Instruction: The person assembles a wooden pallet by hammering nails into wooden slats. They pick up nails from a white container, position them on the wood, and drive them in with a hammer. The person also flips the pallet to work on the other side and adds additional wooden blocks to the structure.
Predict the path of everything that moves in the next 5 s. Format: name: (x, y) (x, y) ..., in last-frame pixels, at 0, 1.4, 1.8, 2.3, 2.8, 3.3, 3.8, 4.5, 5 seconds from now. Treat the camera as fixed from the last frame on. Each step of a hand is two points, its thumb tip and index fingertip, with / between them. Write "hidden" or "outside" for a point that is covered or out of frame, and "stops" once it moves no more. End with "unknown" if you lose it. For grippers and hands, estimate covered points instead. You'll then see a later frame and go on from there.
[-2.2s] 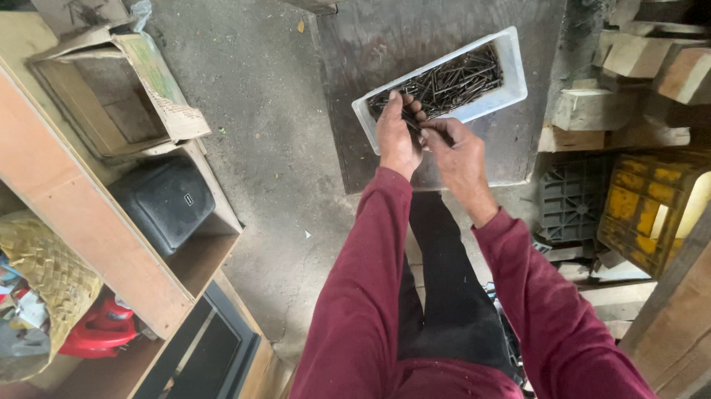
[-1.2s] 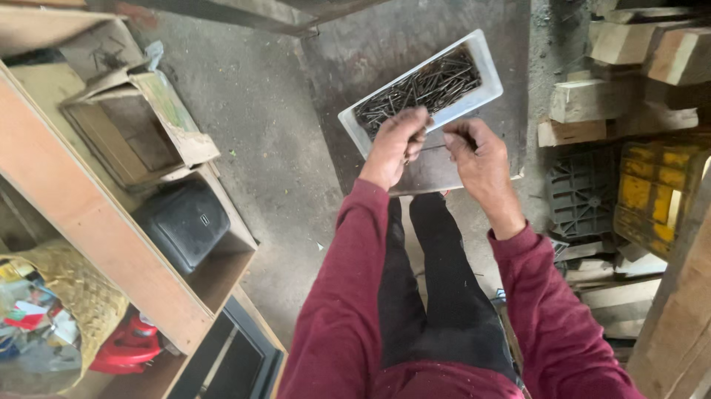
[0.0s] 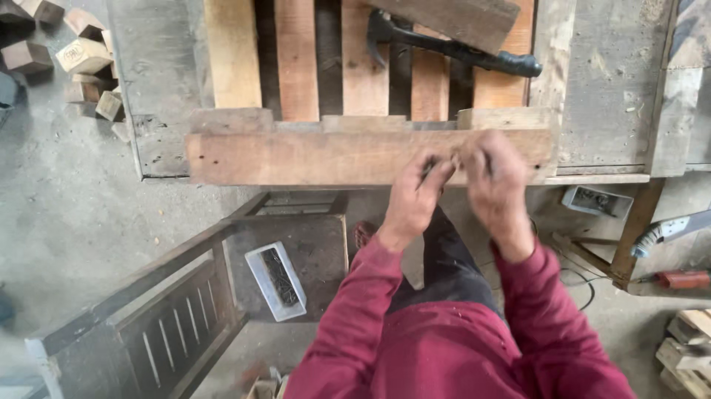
bunch of dark nails: (429, 168) (457, 120) (474, 142) (462, 122) (481, 126) (487, 151) (495, 167) stops
claw hammer with black grip: (444, 47) (416, 27) (420, 13) (568, 190) (507, 278) (480, 253) (506, 255) (511, 258) (544, 280)
weathered gray-brown plank: (450, 16) (450, 16) outside outside outside stops
left hand: (448, 165)/(450, 168) (478, 112)/(469, 110) (487, 144)/(478, 136) (480, 117)/(470, 116) (503, 125)/(493, 122) (504, 159)/(500, 154) (508, 178)/(516, 170) (507, 177)/(513, 171) (506, 182)/(512, 176)
right hand: (466, 143)/(464, 148) (445, 69)/(448, 40) (452, 62)/(454, 78) (520, 246)/(527, 242) (479, 317)/(486, 308) (450, 287)/(450, 285) (473, 278)/(465, 283) (471, 289)/(465, 292) (487, 300)/(482, 300)

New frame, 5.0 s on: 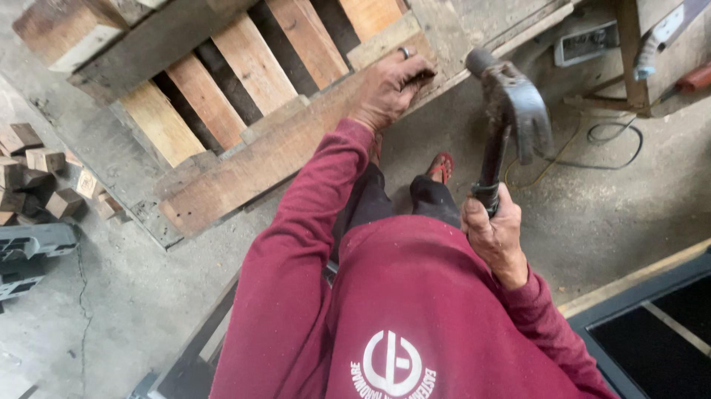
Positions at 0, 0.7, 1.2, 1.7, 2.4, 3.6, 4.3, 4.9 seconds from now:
bunch of dark nails: (413, 78) hidden hidden (377, 83) (363, 84) (385, 104) (399, 59) (385, 52)
claw hammer with black grip: (495, 150) (472, 149) (489, 152) (476, 137) (686, 223) (506, 132) (488, 98) (596, 65)
left hand: (429, 82)/(429, 73) (416, 107)/(385, 92) (418, 109)/(401, 93) (382, 79)/(379, 70) (375, 72)/(371, 56) (371, 80)/(379, 77) (420, 49)/(411, 43) (401, 41)/(403, 42)
right hand: (467, 195)/(471, 196) (467, 197)/(463, 203) (471, 199)/(470, 202) (477, 182)/(477, 191) (631, 209)/(609, 202) (484, 165)/(487, 170) (501, 144)/(504, 154) (557, 143)/(550, 138)

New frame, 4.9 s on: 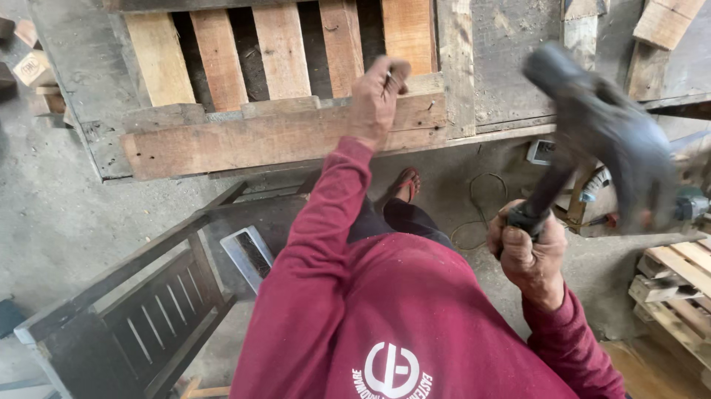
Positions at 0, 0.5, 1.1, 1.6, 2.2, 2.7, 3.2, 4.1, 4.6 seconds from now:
bunch of dark nails: (390, 76) (372, 72) (373, 62) (347, 83) (339, 192) (170, 201) (129, 196) (149, 231) (158, 223)
claw hammer with black grip: (561, 172) (678, 263) (684, 243) (596, 178) (451, 145) (304, 176) (247, 167) (178, 174) (228, 249)
left hand: (409, 73)/(409, 74) (387, 53)/(385, 61) (377, 58)/(377, 51) (337, 56)/(339, 56) (324, 170)/(331, 176) (166, 191)/(170, 186) (125, 179)/(123, 179) (139, 216)/(145, 209) (156, 211)/(164, 206)
right hand: (510, 224)/(504, 216) (609, 229)/(584, 211) (532, 199)/(521, 201) (536, 229)/(509, 198) (458, 181)/(457, 191) (330, 210)/(340, 207) (269, 196)/(284, 189) (196, 207)/(211, 196) (249, 246)/(241, 230)

